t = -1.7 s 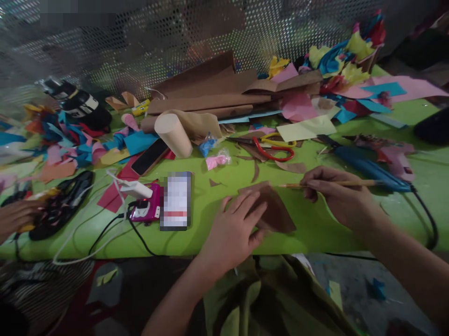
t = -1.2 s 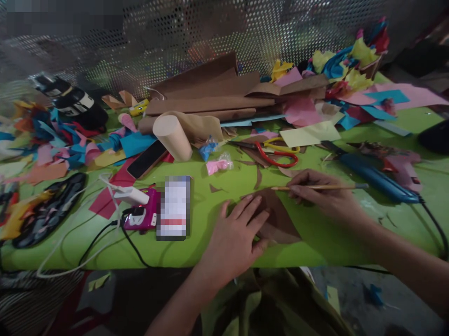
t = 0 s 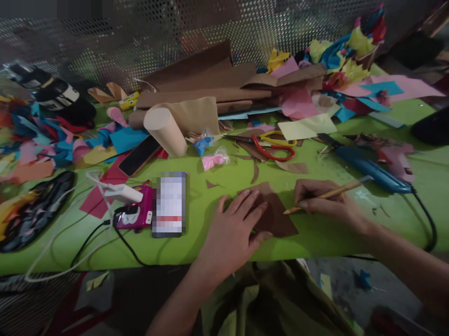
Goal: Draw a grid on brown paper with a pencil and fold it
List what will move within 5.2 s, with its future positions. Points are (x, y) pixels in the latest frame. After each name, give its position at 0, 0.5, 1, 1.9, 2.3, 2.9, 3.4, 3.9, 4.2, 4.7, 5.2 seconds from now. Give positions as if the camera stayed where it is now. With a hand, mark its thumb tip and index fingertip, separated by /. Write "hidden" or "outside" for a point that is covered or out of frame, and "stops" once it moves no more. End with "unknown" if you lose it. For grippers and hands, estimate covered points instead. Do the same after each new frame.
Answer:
yellow pencil: (328, 195) (316, 178) (310, 182) (340, 212) (308, 182) (321, 196) (346, 223) (303, 184) (306, 188) (342, 231) (301, 187)
left hand: (270, 233)/(266, 205) (266, 232)/(266, 205) (266, 233)/(266, 205) (266, 229)/(267, 205) (265, 231)/(262, 208) (267, 231)/(263, 207) (265, 229)/(261, 207) (266, 230)/(260, 209) (266, 231)/(260, 209) (258, 221)/(262, 207) (258, 223)/(257, 211)
right hand: (298, 204)/(303, 210) (285, 181)/(290, 182) (278, 183)/(287, 186) (301, 213)/(309, 217) (278, 182)/(284, 184) (285, 198)/(294, 203) (304, 223)/(313, 228) (272, 184)/(279, 188) (275, 188)/(283, 193) (301, 228)/(311, 237) (272, 187)/(280, 190)

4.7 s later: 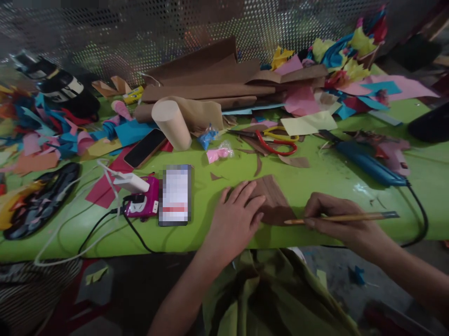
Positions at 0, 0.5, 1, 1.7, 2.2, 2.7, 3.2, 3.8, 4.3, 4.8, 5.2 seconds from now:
yellow pencil: (341, 218) (303, 177) (305, 182) (328, 196) (294, 180) (322, 212) (302, 188) (296, 189) (322, 215) (284, 184) (291, 192)
left hand: (260, 212)/(264, 199) (260, 213)/(259, 202) (261, 213)/(259, 202) (257, 214)/(260, 201) (254, 216)/(252, 202) (253, 215)/(253, 201) (247, 217)/(252, 202) (251, 217)/(252, 202) (248, 215)/(251, 201) (249, 217)/(249, 206) (247, 217)/(249, 206)
right hand: (302, 217)/(312, 225) (275, 178)/(282, 181) (276, 184)/(283, 188) (288, 195)/(295, 200) (267, 180)/(273, 183) (287, 210)/(293, 217) (272, 188)/(280, 192) (267, 190)/(274, 194) (283, 214)/(291, 220) (257, 183)/(265, 187) (263, 193)/(269, 197)

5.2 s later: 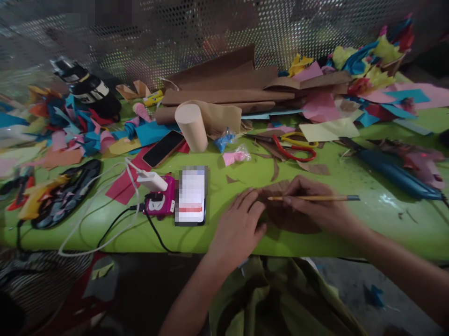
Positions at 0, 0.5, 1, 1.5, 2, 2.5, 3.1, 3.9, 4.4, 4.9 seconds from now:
yellow pencil: (314, 198) (346, 223) (328, 200) (301, 195) (321, 193) (345, 184) (311, 180) (302, 186) (312, 185) (338, 179)
left hand: (264, 221)/(266, 210) (265, 219)/(267, 208) (286, 248)/(284, 220) stops
right hand: (282, 197)/(289, 202) (304, 220)/(310, 226) (293, 197)/(299, 201) (272, 194)/(276, 196) (291, 189)/(296, 193) (306, 181)/(304, 178) (278, 186)/(283, 189) (272, 190)/(274, 193) (283, 188)/(282, 191) (302, 180)/(303, 185)

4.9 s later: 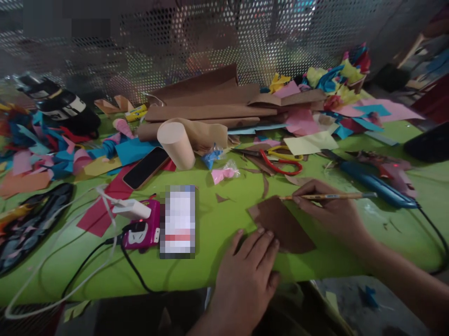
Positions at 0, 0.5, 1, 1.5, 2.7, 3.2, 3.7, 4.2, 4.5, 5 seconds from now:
yellow pencil: (328, 196) (309, 211) (298, 215) (325, 206) (305, 223) (336, 212) (335, 221) (308, 231) (325, 225) (354, 218)
left hand: (283, 271)/(281, 242) (284, 273)/(280, 241) (283, 273)/(280, 241) (282, 272)/(279, 243) (284, 274)/(284, 242) (281, 273)/(283, 244) (282, 272)/(282, 245) (281, 273)/(278, 251) (282, 273)/(280, 245) (280, 271)/(280, 243)
right hand: (293, 197)/(295, 202) (277, 213)/(278, 217) (267, 219)/(266, 219) (291, 205)/(290, 209) (272, 223)/(272, 227) (299, 208)/(299, 212) (294, 217)/(293, 220) (276, 230)/(274, 233) (290, 221)/(289, 224) (309, 212)/(308, 216)

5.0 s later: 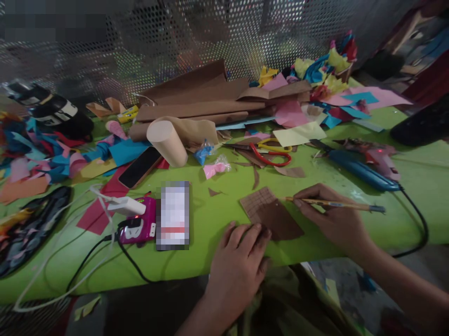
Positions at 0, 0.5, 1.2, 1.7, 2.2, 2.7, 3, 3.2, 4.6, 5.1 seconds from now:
yellow pencil: (335, 203) (299, 222) (338, 213) (323, 227) (304, 232) (336, 218) (342, 225) (318, 231) (344, 238) (314, 241)
left hand: (270, 257)/(270, 231) (270, 260)/(267, 246) (269, 258)/(270, 235) (271, 264)/(268, 246) (270, 265)/(266, 253) (271, 265)/(269, 239) (271, 264)/(270, 240) (273, 268)/(270, 244) (278, 272)/(274, 245) (283, 280)/(281, 252)
right hand: (295, 200)/(295, 204) (267, 225)/(267, 228) (296, 207)/(297, 212) (285, 224)/(285, 227) (271, 232)/(269, 234) (296, 213)/(296, 216) (296, 218)/(296, 220) (284, 229)/(283, 232) (297, 231)/(297, 231) (278, 240)/(278, 243)

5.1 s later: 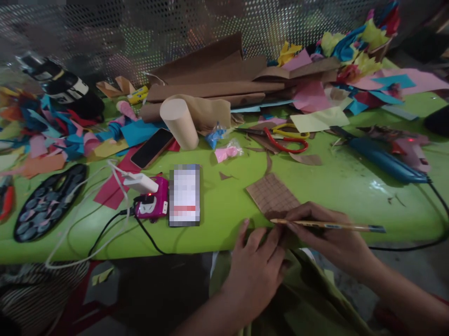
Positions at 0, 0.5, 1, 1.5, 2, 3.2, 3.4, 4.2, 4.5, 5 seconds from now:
yellow pencil: (328, 225) (329, 225) (372, 215) (350, 232) (347, 233) (353, 237) (358, 237) (385, 218) (398, 210) outside
small brown paper piece: (276, 200) (277, 200) (277, 199) (278, 199) (278, 200) (277, 198) (277, 198) (279, 198) (288, 198) (293, 203)
left hand: (289, 261)/(289, 235) (267, 245)/(269, 220) (263, 236)/(267, 217) (265, 236)/(268, 218) (265, 237)/(268, 218) (265, 236)/(268, 217) (264, 235)/(268, 217) (262, 235)/(269, 214) (310, 230)/(305, 202) (313, 259)/(312, 269)
right hand: (289, 222)/(288, 225) (290, 222)/(289, 225) (318, 206)/(318, 209) (304, 225)/(303, 227) (300, 223)/(299, 225) (307, 228)/(305, 231) (310, 225)/(310, 228) unknown

